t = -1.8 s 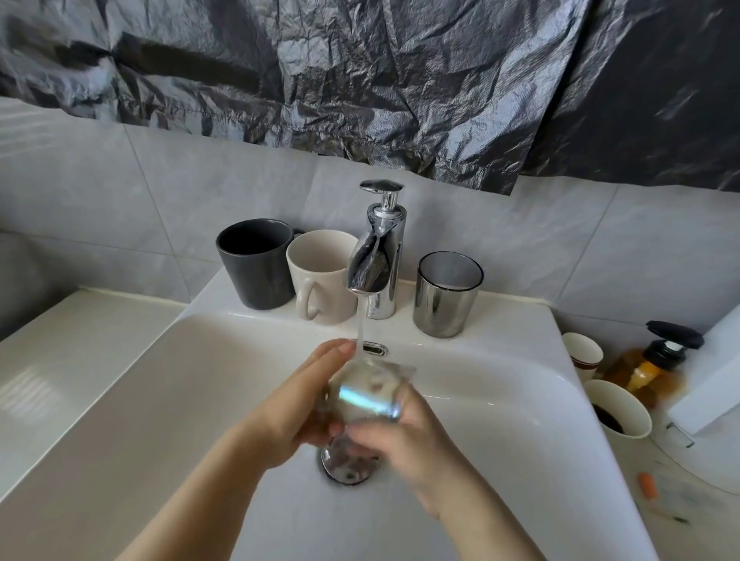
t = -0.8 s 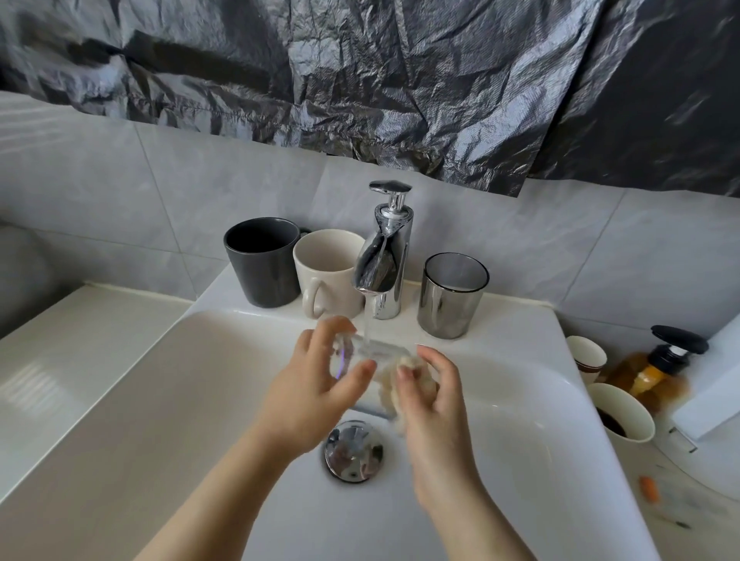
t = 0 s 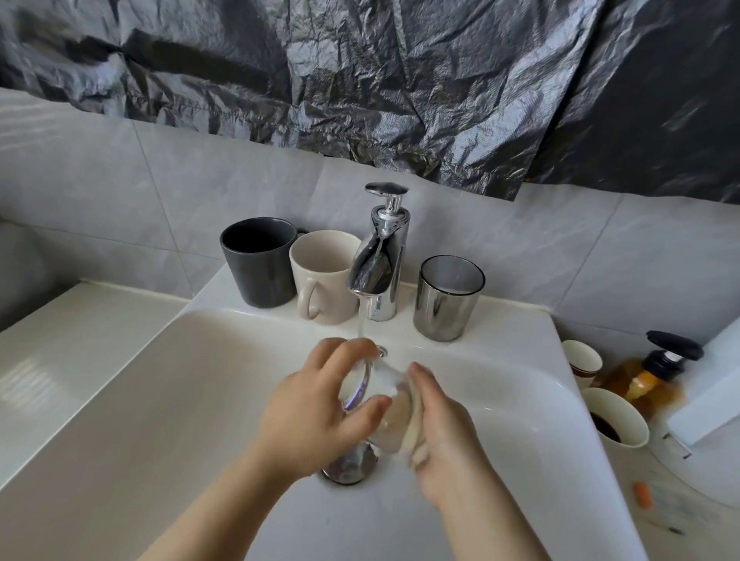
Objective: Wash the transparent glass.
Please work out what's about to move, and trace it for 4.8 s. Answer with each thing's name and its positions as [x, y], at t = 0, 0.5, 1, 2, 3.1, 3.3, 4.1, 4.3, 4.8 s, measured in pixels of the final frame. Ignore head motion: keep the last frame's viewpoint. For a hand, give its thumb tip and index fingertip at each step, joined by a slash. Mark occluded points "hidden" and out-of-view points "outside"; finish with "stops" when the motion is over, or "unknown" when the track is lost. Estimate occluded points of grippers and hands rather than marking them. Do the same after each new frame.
clear iridescent glass: [379, 401] [376, 398] [364, 398] [362, 397] [358, 385] [358, 379] [363, 452] [379, 472] [520, 417]
cream polka-dot cloth: [409, 428] [406, 424] [412, 381] [413, 379] [409, 391] [412, 397] [447, 485] [466, 499] [572, 428]
left hand: [383, 404]/[379, 355] [395, 388]/[377, 352] [386, 368]/[372, 366] [391, 370]/[363, 355] [382, 432]/[354, 351] [386, 427]/[355, 340] [364, 396]/[405, 459] [384, 412]/[417, 475] [589, 439]/[479, 350]
right hand: [401, 359]/[386, 385] [410, 363]/[398, 393] [392, 357]/[394, 383] [397, 351]/[394, 380] [402, 370]/[395, 369] [409, 372]/[404, 378] [450, 417]/[448, 421] [470, 424]/[470, 428] [570, 390]/[578, 380]

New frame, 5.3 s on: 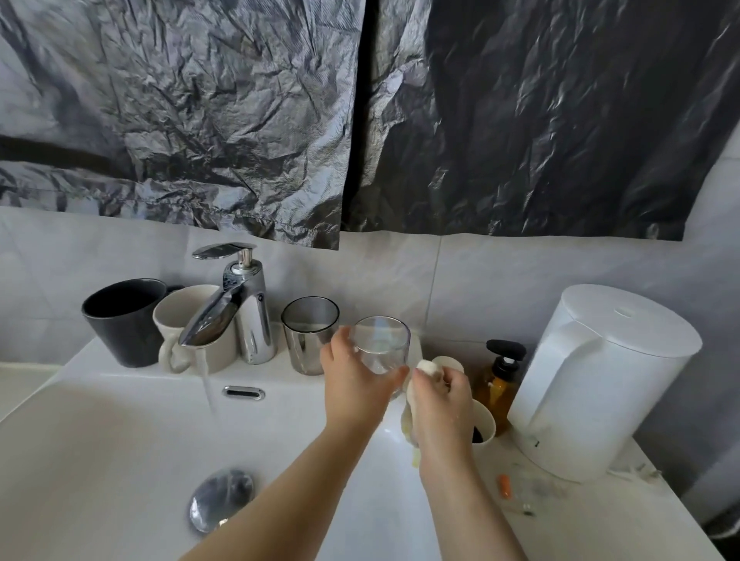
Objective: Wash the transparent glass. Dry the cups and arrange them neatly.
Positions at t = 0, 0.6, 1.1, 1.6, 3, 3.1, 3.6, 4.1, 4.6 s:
cream polka-dot cloth: [416, 399] [408, 408] [318, 408] [302, 415] hidden hidden hidden [270, 499] hidden
chrome faucet lever: [223, 250] [223, 250] [223, 250] [218, 252] [216, 265] stops
left hand: [405, 371]/[361, 327] [390, 364]/[352, 328] [260, 359]/[277, 358] [189, 287]/[211, 245] [253, 470]/[269, 489] [260, 466]/[284, 491] [272, 498]/[276, 529] [275, 473]/[289, 496] [267, 487]/[251, 512]
right hand: [417, 366]/[424, 360] [408, 372]/[416, 368] [315, 369]/[319, 368] [283, 370]/[296, 365] [266, 474]/[256, 471] [270, 472]/[261, 489] [293, 499]/[274, 530] [247, 494]/[246, 471] [286, 505]/[263, 534]

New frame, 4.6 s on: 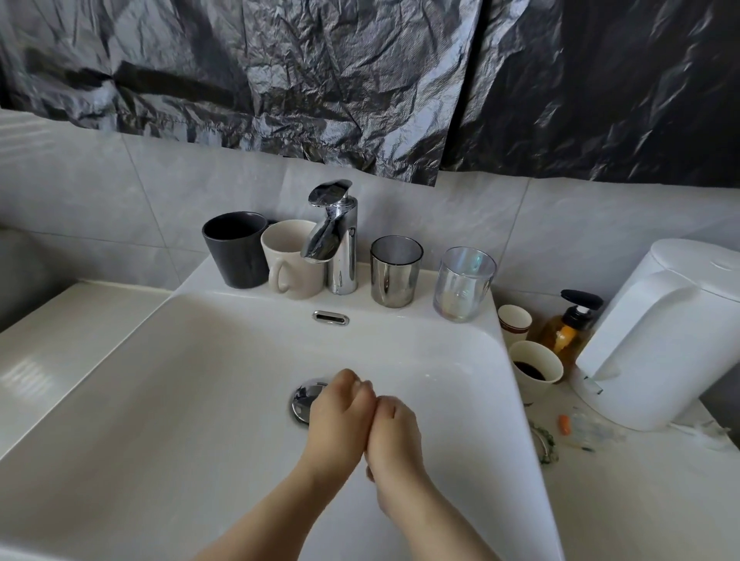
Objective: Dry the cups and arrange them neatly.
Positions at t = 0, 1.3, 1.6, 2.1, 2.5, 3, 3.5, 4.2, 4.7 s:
cream polka-dot cloth: hidden hidden [360, 405] [366, 419] [371, 430] [373, 387] [401, 382] [431, 385] [376, 393]
left hand: [364, 387]/[356, 402] [383, 389]/[366, 418] [355, 407]/[357, 420] [355, 359]/[347, 393] [384, 343]/[365, 374] [355, 362]/[351, 372] [367, 350]/[359, 356] [375, 343]/[368, 341] [339, 324]/[338, 327]
right hand: [379, 404]/[365, 420] [369, 441]/[378, 448] [349, 388]/[359, 368] [381, 377]/[372, 407] [373, 400]/[363, 417] [395, 382]/[396, 363] [428, 348]/[419, 361] [435, 327]/[423, 341] [417, 381]/[403, 376]

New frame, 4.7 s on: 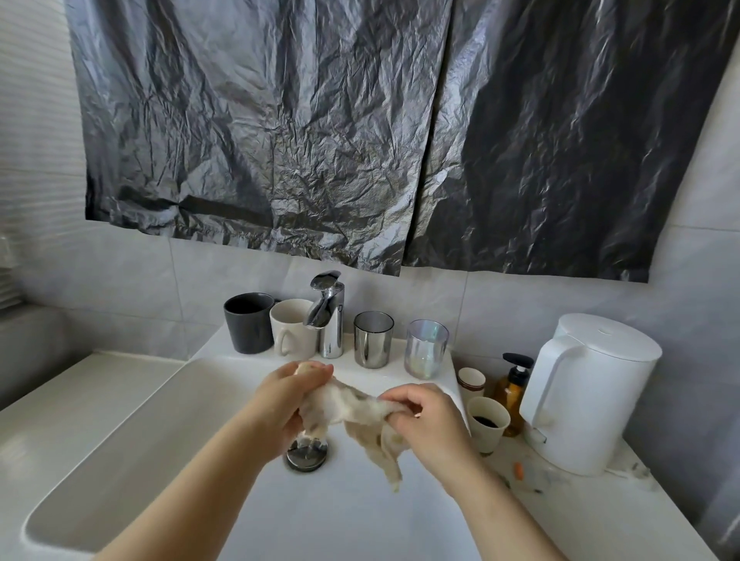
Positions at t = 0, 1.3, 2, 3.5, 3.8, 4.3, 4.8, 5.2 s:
cream polka-dot cloth: [356, 419] [356, 443] [356, 447] [355, 477] [356, 455] [429, 431] [412, 413] [410, 417]
smoky grey glass: [372, 339] [372, 339] [372, 339] [372, 339] [372, 339] [372, 339] [374, 333] [369, 355]
left hand: [330, 370]/[329, 374] [348, 420]/[343, 356] [326, 434]/[328, 398] [355, 416]/[364, 429] [339, 423]/[356, 424] [360, 398]/[366, 394] [394, 341]/[360, 335] [392, 362]/[364, 348]
right hand: [384, 409]/[373, 401] [403, 379]/[419, 404] [398, 414]/[413, 425] [374, 394]/[345, 416] [375, 420]/[375, 426] [427, 404]/[431, 403] [418, 393]/[422, 386] [416, 392]/[418, 392]

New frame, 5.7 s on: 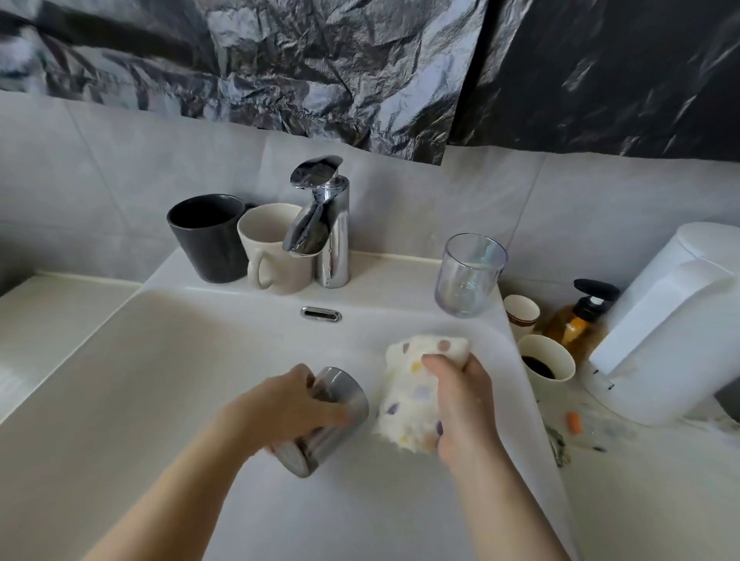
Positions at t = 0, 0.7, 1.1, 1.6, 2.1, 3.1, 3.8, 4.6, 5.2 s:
cream polka-dot cloth: [416, 391] [362, 377] [359, 366] [362, 372] [359, 375] [361, 359] [352, 359] [373, 382] [373, 354]
smoky grey glass: [323, 421] [337, 389] [347, 360] [351, 366] [345, 371] [346, 373] [333, 362] [355, 377] [350, 375]
left hand: [358, 413]/[317, 403] [359, 351]/[356, 362] [357, 315]/[355, 320] [355, 323]/[366, 336] [349, 326]/[360, 340] [346, 320]/[373, 340] [343, 310]/[363, 329] [344, 316]/[358, 331] [352, 317]/[356, 326]
right hand: [421, 354]/[424, 351] [369, 349]/[353, 362] [359, 344]/[355, 315] [361, 350]/[373, 318] [364, 345]/[377, 324] [355, 346]/[382, 301] [338, 368]/[350, 310] [375, 339]/[367, 321] [366, 348]/[387, 310]

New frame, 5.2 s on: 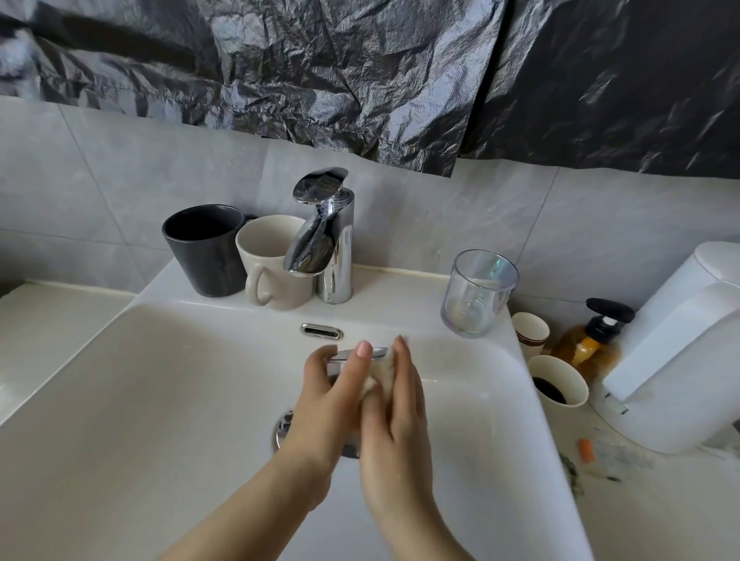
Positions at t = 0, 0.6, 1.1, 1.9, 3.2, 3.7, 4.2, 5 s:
cream polka-dot cloth: [379, 379] [420, 391] [413, 399] [388, 375] [400, 354] [406, 394] [399, 373] [395, 386]
smoky grey glass: [355, 403] [376, 418] [373, 408] [358, 390] [359, 378] [350, 379] [349, 413] [367, 378]
left hand: [357, 339]/[360, 346] [355, 336]/[375, 362] [370, 330]/[370, 353] [394, 372]/[358, 335] [375, 369]/[356, 343] [351, 352]/[349, 351] [364, 351]/[369, 383] [356, 347]/[357, 359]
right hand: [372, 374]/[395, 332] [403, 345]/[350, 363] [411, 343]/[360, 361] [377, 355]/[380, 327] [381, 363]/[383, 327] [398, 341]/[364, 342] [401, 352]/[395, 339] [381, 365]/[380, 393]

